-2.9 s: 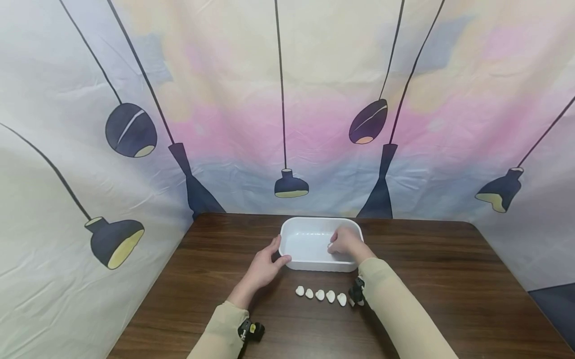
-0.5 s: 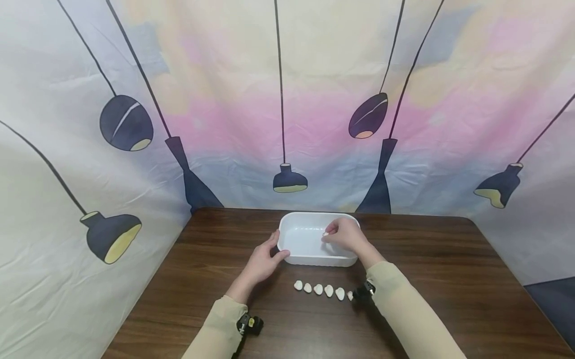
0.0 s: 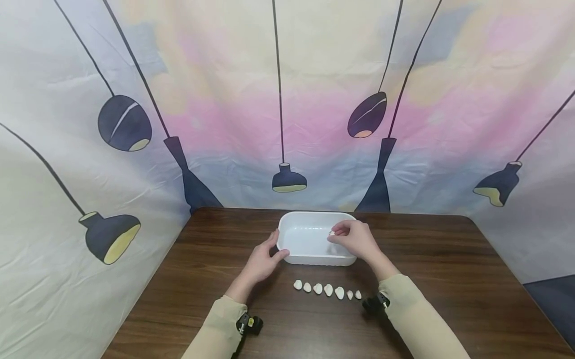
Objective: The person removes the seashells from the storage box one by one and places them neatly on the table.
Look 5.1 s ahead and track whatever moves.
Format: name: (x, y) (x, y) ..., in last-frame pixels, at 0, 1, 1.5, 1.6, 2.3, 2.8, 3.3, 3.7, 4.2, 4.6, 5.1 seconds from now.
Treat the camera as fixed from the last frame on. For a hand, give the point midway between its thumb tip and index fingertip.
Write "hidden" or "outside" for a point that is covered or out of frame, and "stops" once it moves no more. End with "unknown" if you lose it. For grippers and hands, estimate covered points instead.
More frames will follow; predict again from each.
small white seashell: (332, 234) (364, 252) (366, 273) (367, 277) (369, 291) (369, 291) stops
right hand: (324, 236) (356, 255) (359, 277) (360, 281) (364, 297) (364, 298) (364, 299) stops

